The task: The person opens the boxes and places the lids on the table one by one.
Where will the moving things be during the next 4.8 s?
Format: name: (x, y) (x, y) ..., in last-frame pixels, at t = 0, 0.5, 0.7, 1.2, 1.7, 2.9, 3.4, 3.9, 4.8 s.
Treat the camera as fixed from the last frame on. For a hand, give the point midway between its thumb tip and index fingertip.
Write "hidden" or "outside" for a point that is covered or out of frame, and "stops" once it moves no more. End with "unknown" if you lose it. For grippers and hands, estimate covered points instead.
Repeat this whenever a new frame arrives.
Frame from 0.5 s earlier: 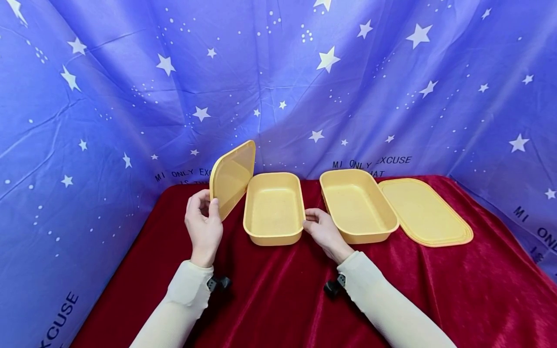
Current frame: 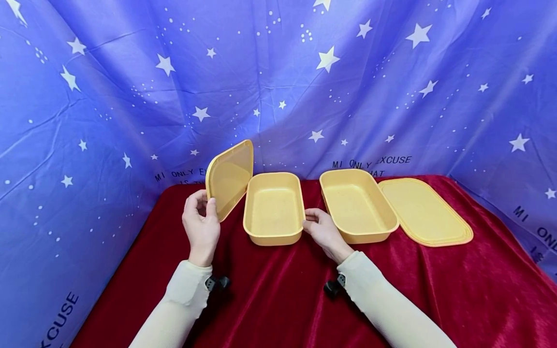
yellow plastic lid: (230, 180) (227, 180) (226, 180) (223, 181) (220, 182) (215, 183) (213, 185) (211, 187) (210, 190)
left hand: (217, 197) (214, 198) (213, 198) (210, 198) (207, 200) (202, 201) (200, 203) (197, 205) (195, 208)

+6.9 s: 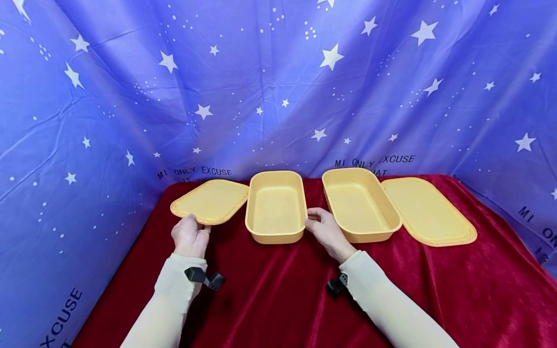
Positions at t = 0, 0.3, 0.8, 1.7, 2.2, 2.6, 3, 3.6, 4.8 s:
yellow plastic lid: (210, 201) (209, 200) (207, 203) (207, 203) (207, 205) (208, 208) (208, 209) (208, 211) (211, 215)
left hand: (199, 212) (198, 212) (195, 212) (192, 216) (194, 221) (193, 227) (198, 232) (194, 232) (189, 243)

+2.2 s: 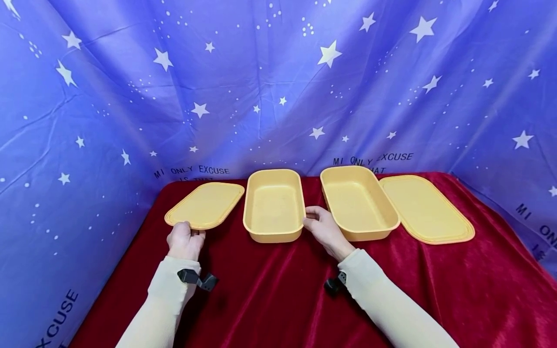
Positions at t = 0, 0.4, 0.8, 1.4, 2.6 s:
left hand: (191, 221) (191, 227) (195, 232) (191, 232) (186, 243)

